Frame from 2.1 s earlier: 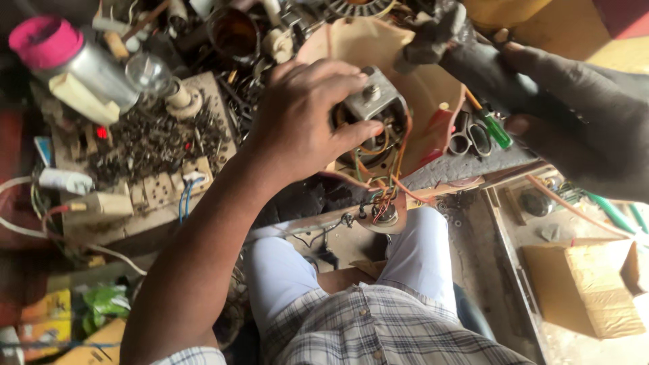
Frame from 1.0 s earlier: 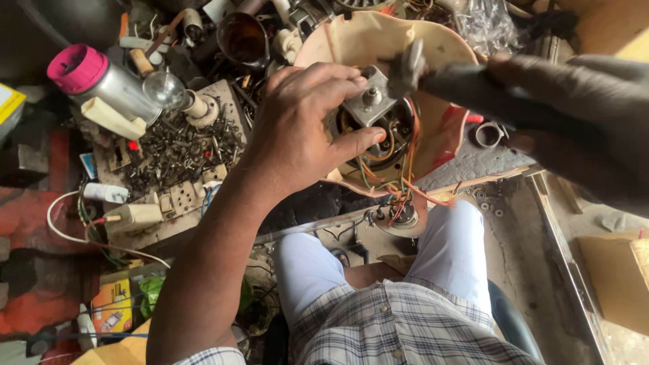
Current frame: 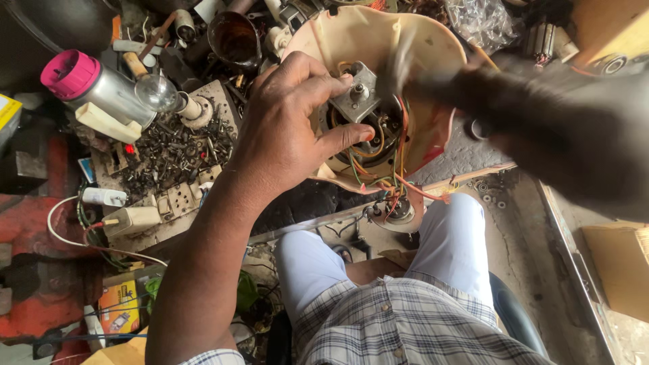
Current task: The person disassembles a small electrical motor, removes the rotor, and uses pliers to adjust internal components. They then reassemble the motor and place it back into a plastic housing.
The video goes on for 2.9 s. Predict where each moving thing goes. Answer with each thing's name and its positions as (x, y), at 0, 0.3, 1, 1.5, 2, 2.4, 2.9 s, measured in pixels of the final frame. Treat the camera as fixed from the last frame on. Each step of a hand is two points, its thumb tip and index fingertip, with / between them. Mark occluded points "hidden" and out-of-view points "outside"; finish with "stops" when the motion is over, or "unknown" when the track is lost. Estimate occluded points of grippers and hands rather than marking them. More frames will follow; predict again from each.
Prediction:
hammer with black handle: (451, 89) (459, 84) (456, 97) (455, 86) (437, 56) (445, 51) (441, 40)
left hand: (369, 138)/(344, 86) (370, 138)/(346, 84) (374, 138)/(348, 84) (374, 138)/(352, 84) (375, 132)/(336, 61) (373, 133)/(335, 59) (320, 86)/(280, 26)
right hand: (494, 123)/(447, 78) (510, 127)/(483, 46) (489, 125)/(465, 65) (509, 127)/(485, 52) (485, 89)/(456, 19) (488, 89)/(460, 20) (471, 98)/(427, 43)

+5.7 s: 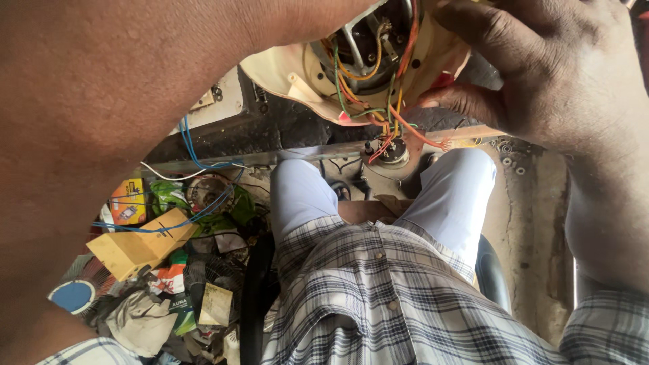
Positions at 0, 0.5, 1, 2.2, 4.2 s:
red and cream plastic housing: (355, 56) (373, 26) (386, 5) outside outside
motor stator with bracket and wires: (367, 39) (367, 39) (384, 10) outside (537, 137)
right hand: (436, 112)/(457, 15) (403, 40)/outside (388, 16)/outside outside (544, 185)/outside

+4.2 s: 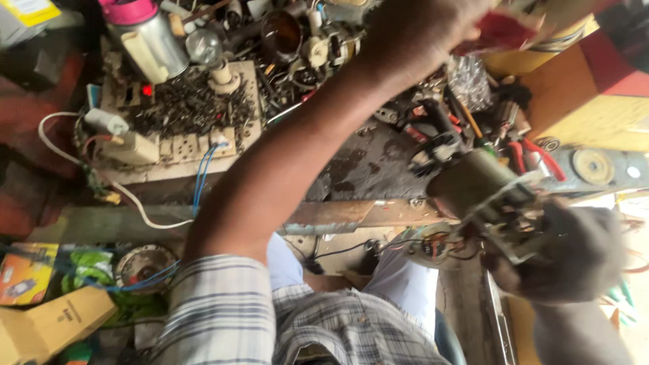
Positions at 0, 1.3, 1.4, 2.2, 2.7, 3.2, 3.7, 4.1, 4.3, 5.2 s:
red and cream plastic housing: (502, 25) (475, 33) (475, 33) (475, 33) hidden hidden hidden hidden hidden hidden
motor stator with bracket and wires: (487, 195) (395, 175) (394, 185) (346, 194) (358, 191) (366, 184) (368, 180) (371, 179) (373, 184) (372, 194)
motor rotor with black fan: (438, 155) (377, 138) (378, 142) (384, 193) (388, 202) (401, 202) (408, 200) (414, 197) (415, 204) (397, 217)
left hand: (490, 23)/(485, 7) (357, 166)/(397, 170) (363, 168)/(396, 175) (339, 232)/(351, 158) (331, 195)/(370, 165) (344, 230)/(363, 146) (354, 228)/(363, 141) (356, 223)/(370, 140) (352, 232)/(379, 143) (362, 188)/(378, 169)
right hand: (491, 235)/(558, 201) (386, 213)/(415, 177) (376, 228)/(397, 196) (395, 218)/(415, 183) (374, 221)/(399, 179) (387, 225)/(408, 184) (397, 222)/(415, 178) (402, 225)/(412, 179) (398, 229)/(410, 201) (380, 233)/(392, 207)

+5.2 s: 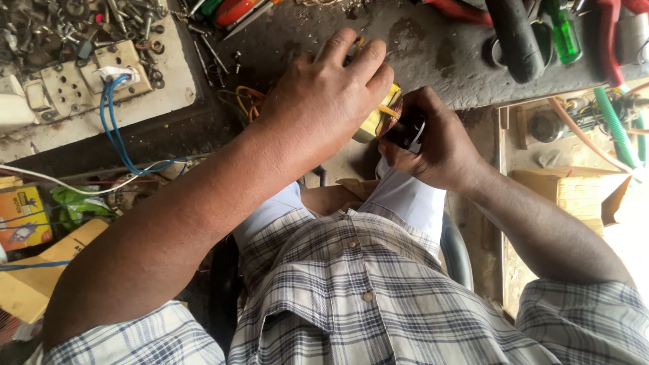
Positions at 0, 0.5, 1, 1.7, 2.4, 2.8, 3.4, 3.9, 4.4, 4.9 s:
motor stator with bracket and wires: (371, 109) (368, 108) (361, 104) (351, 90) (343, 38) (355, 52) (317, 67) stops
motor rotor with black fan: (405, 128) (390, 132) (390, 131) (416, 140) (426, 133) (445, 146) (445, 149) (444, 152) (450, 111) (456, 78)
left hand: (356, 93)/(378, 65) (338, 96)/(370, 60) (329, 127)/(366, 59) (326, 124)/(347, 41) (336, 83)/outside (361, 97)/outside (403, 149)/(405, 123) (402, 151)/(402, 128) (417, 89)/(422, 50) (428, 22)/outside
right hand: (382, 151)/(398, 113) (379, 144)/(397, 110) (372, 148)/(393, 112) (422, 175)/(450, 148) (419, 168)/(459, 136) (434, 181)/(468, 151) (438, 182)/(473, 141) (442, 187)/(484, 134) (445, 150)/(476, 117) (444, 126)/(477, 95)

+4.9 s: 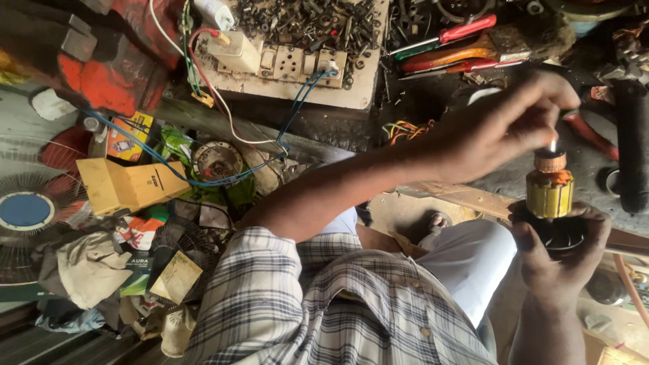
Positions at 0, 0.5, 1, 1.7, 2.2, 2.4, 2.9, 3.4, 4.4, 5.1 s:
motor stator with bracket and wires: (482, 98) (482, 98) (482, 98) (504, 136) (513, 148) (520, 163) (504, 150) (498, 161) (476, 160) (478, 164)
motor rotor with black fan: (550, 193) (541, 211) (526, 218) (522, 241) (514, 251) (508, 254) (465, 262) (482, 243) (490, 197) (501, 194)
left hand: (554, 135)/(573, 100) (349, 50)/(364, 44) (351, 68)/(340, 50) (480, 128)/(493, 91) (412, 175)/(466, 107) (395, 184)/(457, 123) (378, 163)/(437, 103) (390, 178)/(443, 123) (437, 191)/(488, 132) (453, 207)/(503, 138)
right hand: (521, 227)/(563, 216) (516, 241)/(554, 239) (504, 249)/(541, 249) (500, 276)/(542, 269) (496, 295)/(535, 282) (490, 303)/(532, 282) (457, 322)/(494, 278) (476, 305)/(523, 269) (482, 254)/(534, 217) (498, 248)/(536, 206)

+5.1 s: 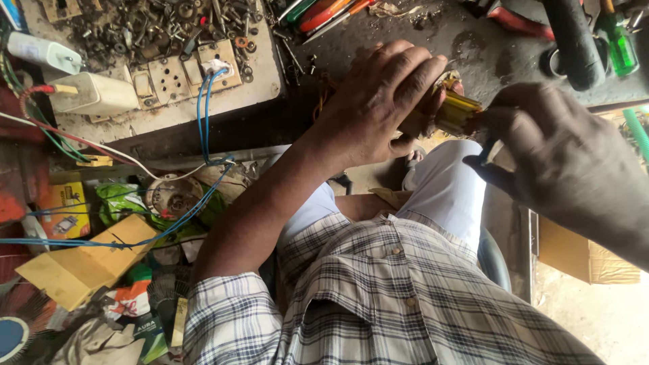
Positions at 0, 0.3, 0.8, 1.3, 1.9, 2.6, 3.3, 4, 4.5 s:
motor stator with bracket and wires: (426, 103) (444, 108) (453, 93) (454, 106) (462, 97) (474, 91) (486, 91) (485, 88) (502, 91)
motor rotor with black fan: (459, 115) (482, 133) hidden hidden hidden hidden hidden hidden hidden
left hand: (419, 144)/(440, 59) (429, 142)/(457, 66) (519, 185)/(553, 90) (549, 212)/(545, 101) (562, 145)/(561, 76) (586, 198)/(577, 74) (589, 129)/(581, 57) (618, 173)/(576, 48) (610, 122)/(599, 52)
right hand: (476, 167)/(496, 113) (478, 146)/(488, 109) (486, 156)/(512, 124) (491, 151)/(525, 127) (494, 149)/(524, 125) (567, 144)/(570, 101) (519, 122)/(576, 66) (576, 115)/(595, 54) (518, 104)/(570, 61)

